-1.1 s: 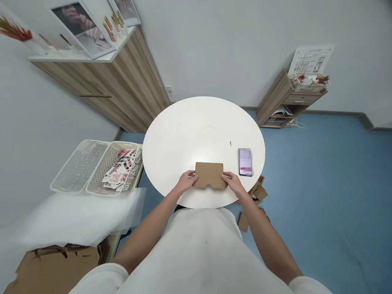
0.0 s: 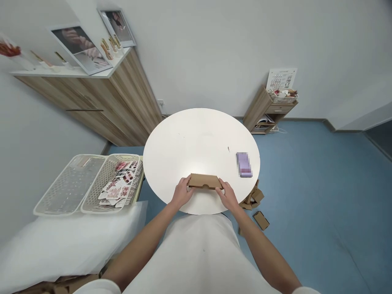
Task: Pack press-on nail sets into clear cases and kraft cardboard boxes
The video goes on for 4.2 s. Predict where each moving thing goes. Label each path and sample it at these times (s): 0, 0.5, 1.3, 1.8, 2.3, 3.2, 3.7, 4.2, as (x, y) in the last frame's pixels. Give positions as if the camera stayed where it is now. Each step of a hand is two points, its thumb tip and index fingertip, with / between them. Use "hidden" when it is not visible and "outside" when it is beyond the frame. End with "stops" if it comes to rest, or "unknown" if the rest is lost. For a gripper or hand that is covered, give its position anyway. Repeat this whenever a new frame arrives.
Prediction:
kraft cardboard mailer box: (205, 181) (200, 184) (201, 185) (201, 186) (201, 186) (199, 192) stops
left hand: (195, 187)/(192, 176) (190, 183)/(188, 175) (187, 184)/(189, 178) (186, 179)/(188, 177) (187, 184)/(189, 180) (187, 198)/(183, 191) (190, 199)/(186, 188) (188, 194)/(184, 187)
right hand: (218, 189)/(218, 179) (215, 181)/(213, 178) (215, 182)/(213, 178) (216, 183)/(214, 180) (214, 186)/(214, 181) (209, 202)/(214, 193) (209, 200)/(212, 190) (212, 193)/(216, 187)

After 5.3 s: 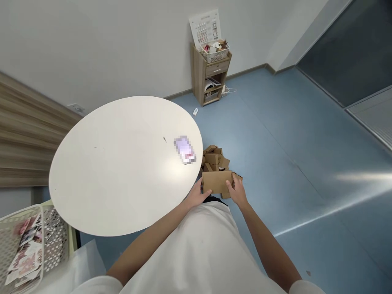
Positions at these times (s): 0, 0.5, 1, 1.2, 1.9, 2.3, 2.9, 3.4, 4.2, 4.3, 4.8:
kraft cardboard mailer box: (217, 182) (228, 165) hidden hidden hidden hidden hidden hidden hidden hidden hidden
card of pink press-on nails: hidden hidden hidden hidden hidden hidden (27, 265) (30, 266) outside outside (75, 274)
left hand: (211, 191)/(207, 178) (221, 178)/(212, 170) (193, 196)/(190, 193) (177, 208)/(174, 203) outside outside (38, 265)/(44, 258) (32, 270)/(31, 263) outside outside (59, 273)/(61, 261)
right hand: (228, 182)/(232, 173) (238, 172)/(243, 163) (214, 180)/(212, 169) (196, 185)/(193, 177) (110, 271)/(106, 261) (54, 275)/(53, 267) (42, 251)/(47, 250) (37, 255)/(31, 255) outside outside (73, 278)/(88, 269)

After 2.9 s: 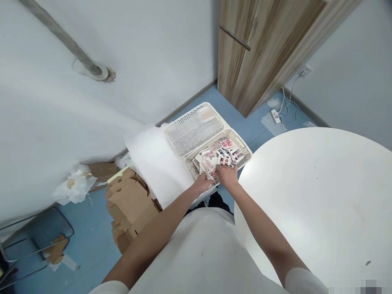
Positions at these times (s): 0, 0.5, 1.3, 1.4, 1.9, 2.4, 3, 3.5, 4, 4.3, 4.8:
card of pink press-on nails: (209, 166) (211, 172) (201, 218) (203, 222) (241, 266) outside outside outside outside outside outside
left hand: (215, 181)/(214, 173) (214, 182)/(212, 169) (195, 212)/(196, 198) (197, 217)/(197, 204) (245, 258)/(245, 241) (306, 282)/(300, 262) outside/(312, 293) outside/(309, 293) outside/(325, 281) outside outside/(323, 286)
right hand: (219, 172)/(218, 170) (218, 172)/(215, 164) (210, 223)/(212, 219) (210, 235)/(213, 230) (248, 282)/(240, 266) outside/(299, 290) outside/(324, 283) outside outside outside/(324, 293) outside/(322, 293)

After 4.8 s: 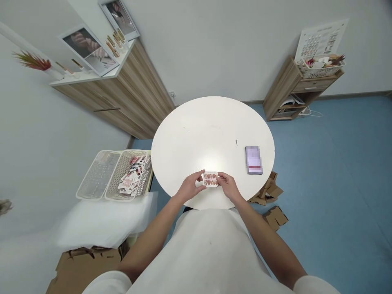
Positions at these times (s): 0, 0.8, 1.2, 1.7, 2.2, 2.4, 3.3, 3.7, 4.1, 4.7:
card of pink press-on nails: (210, 179) (205, 178) (196, 181) (171, 179) (163, 177) (163, 176) (160, 168) (160, 165) stops
left hand: (205, 187)/(205, 171) (200, 188)/(199, 172) (193, 191)/(191, 175) (170, 187)/(168, 175) (162, 184)/(161, 174) (162, 184)/(161, 174) (160, 184)/(160, 174) (160, 182)/(160, 171) stops
right hand: (217, 177)/(214, 175) (212, 188)/(211, 171) (203, 189)/(203, 173) (177, 185)/(177, 172) (169, 182)/(170, 170) (169, 181)/(170, 169) (164, 183)/(163, 173) stops

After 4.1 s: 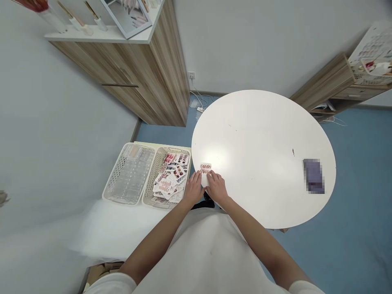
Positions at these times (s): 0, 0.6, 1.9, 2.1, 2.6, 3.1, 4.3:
left hand: (205, 187)/(202, 174) (205, 186)/(202, 172) (221, 210)/(217, 195) unknown
right hand: (208, 187)/(207, 175) (209, 186)/(208, 174) (237, 212)/(229, 196) (242, 220)/(232, 207) (234, 234)/(223, 222) (212, 252)/(202, 237) (158, 214)/(148, 204)

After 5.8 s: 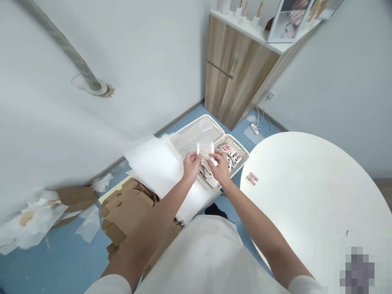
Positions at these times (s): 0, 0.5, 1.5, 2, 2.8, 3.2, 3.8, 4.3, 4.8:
clear plastic nail case: (205, 150) (229, 222) (312, 266) (313, 265) (315, 252) (304, 247) (313, 246) (316, 247) (319, 251)
left hand: (202, 155)/(198, 154) (223, 222)/(220, 212) (304, 267)/(292, 252) (301, 251)/(290, 239) (313, 261)/(308, 246) (302, 244)/(298, 241) (299, 240)/(291, 224) (316, 244)/(309, 240) (316, 265)/(310, 228)
right hand: (209, 160)/(209, 155) (244, 227)/(244, 215) (320, 284)/(311, 265) (324, 281)/(316, 264) (314, 262)/(312, 250) (313, 262)/(318, 253) (323, 261)/(317, 252) (324, 264)/(326, 253) (333, 268)/(324, 255)

